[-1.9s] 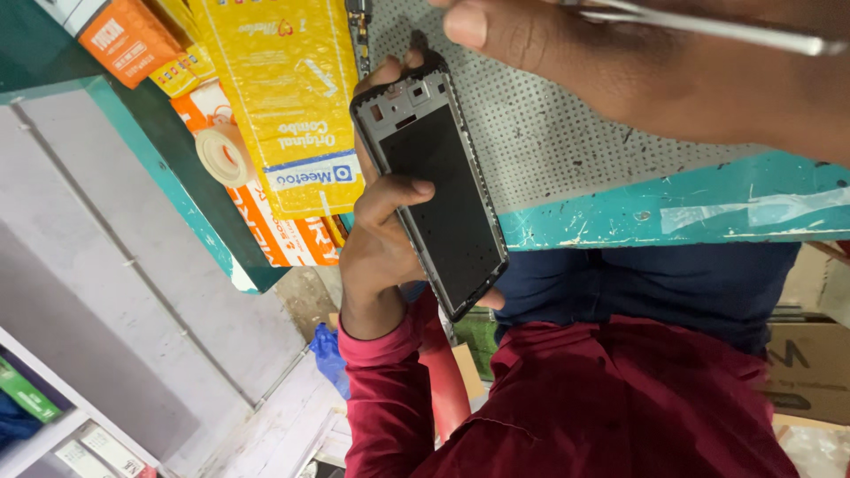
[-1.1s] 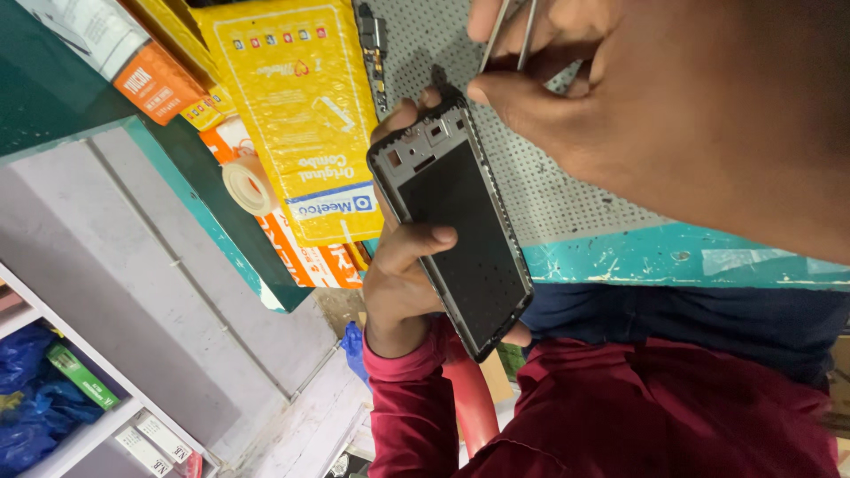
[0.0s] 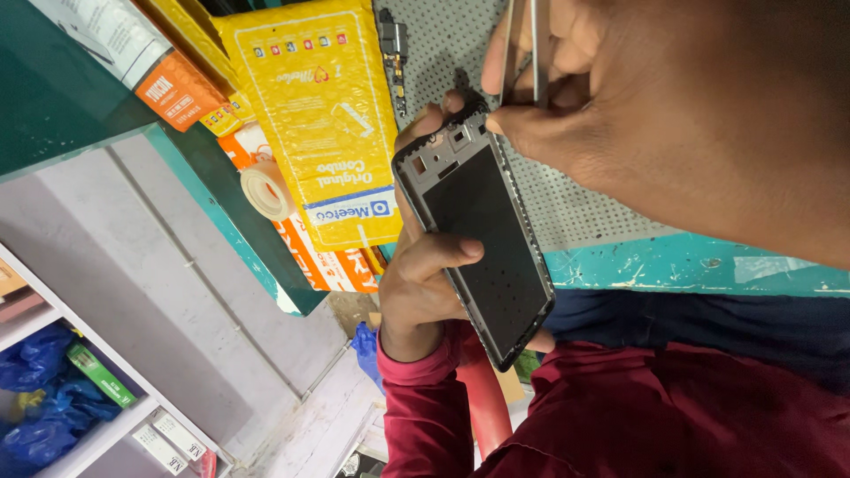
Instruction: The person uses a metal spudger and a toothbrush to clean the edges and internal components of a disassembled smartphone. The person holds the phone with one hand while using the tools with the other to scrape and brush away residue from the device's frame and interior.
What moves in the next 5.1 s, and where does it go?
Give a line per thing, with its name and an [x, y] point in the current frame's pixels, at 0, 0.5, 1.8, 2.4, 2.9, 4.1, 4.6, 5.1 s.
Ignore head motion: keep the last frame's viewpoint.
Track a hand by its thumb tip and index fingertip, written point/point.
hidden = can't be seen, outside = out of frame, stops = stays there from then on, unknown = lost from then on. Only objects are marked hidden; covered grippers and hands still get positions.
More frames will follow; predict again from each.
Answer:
metal tweezers: [526, 40] [525, 30] [541, 36] [538, 42] [552, 71] [562, 59] stops
left hand: [557, 344]/[474, 245] [555, 343]/[475, 243] [545, 333]/[454, 238] [544, 333]/[445, 235] [557, 327]/[440, 244] [580, 323]/[466, 222] [575, 322]/[466, 222] [578, 327]/[458, 222]
right hand: [494, 118]/[509, 88] [491, 121]/[501, 97] [499, 101]/[527, 118] [499, 89]/[506, 68] [492, 92]/[492, 87] [546, 71]/[552, 48] [549, 64]/[555, 42] [563, 70]/[559, 51]

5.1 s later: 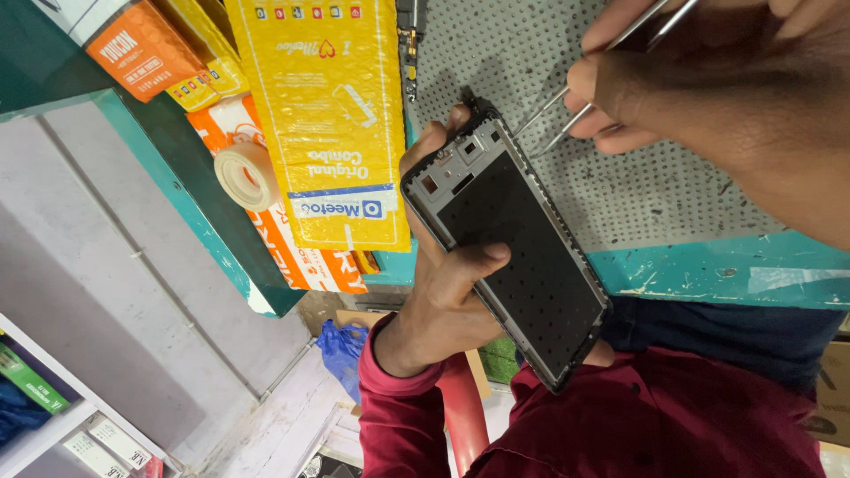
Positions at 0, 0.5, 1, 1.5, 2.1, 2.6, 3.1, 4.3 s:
left hand: [602, 354]/[505, 244] [584, 300]/[502, 248] [590, 338]/[514, 248] [590, 313]/[509, 247] [570, 271]/[508, 245] [565, 274]/[500, 251] [595, 331]/[503, 249] [567, 271]/[504, 250]
right hand: [613, 75]/[605, 52] [604, 74]/[598, 53] [614, 73]/[605, 50] [613, 79]/[594, 50] [603, 75]/[595, 49] [620, 98]/[589, 56] [594, 85]/[569, 57] [606, 87]/[571, 54]

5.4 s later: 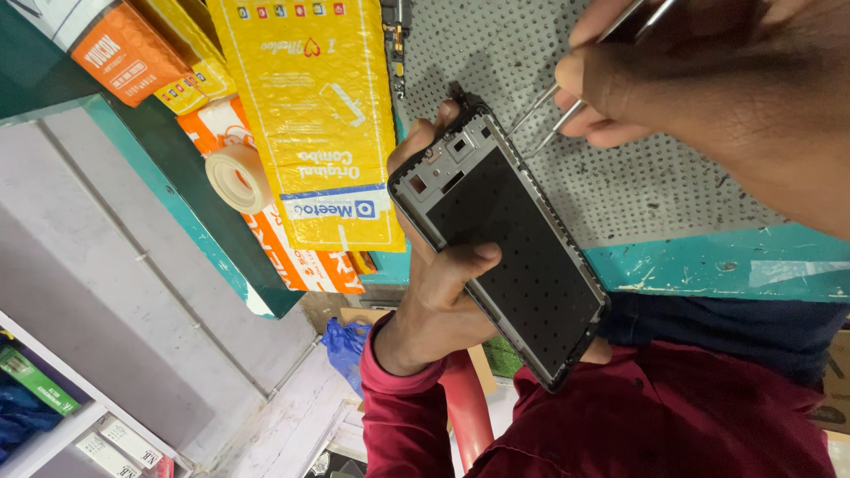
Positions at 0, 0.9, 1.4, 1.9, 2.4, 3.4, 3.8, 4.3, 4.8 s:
metal tweezers: [596, 58] [604, 56] [605, 57] [606, 68] [602, 63] [607, 63] [607, 69] [607, 64] [601, 75]
left hand: [598, 347]/[494, 246] [598, 344]/[497, 248] [594, 328]/[497, 251] [606, 356]/[501, 246] [586, 298]/[498, 250] [590, 306]/[502, 252] [597, 338]/[499, 255] [594, 334]/[500, 257] [582, 301]/[499, 254]
right hand: [597, 90]/[563, 53] [585, 74]/[554, 43] [603, 79]/[569, 50] [606, 118]/[555, 83] [601, 76]/[581, 50] [609, 92]/[582, 61] [610, 110]/[574, 64] [609, 93]/[573, 63] [592, 103]/[566, 68]

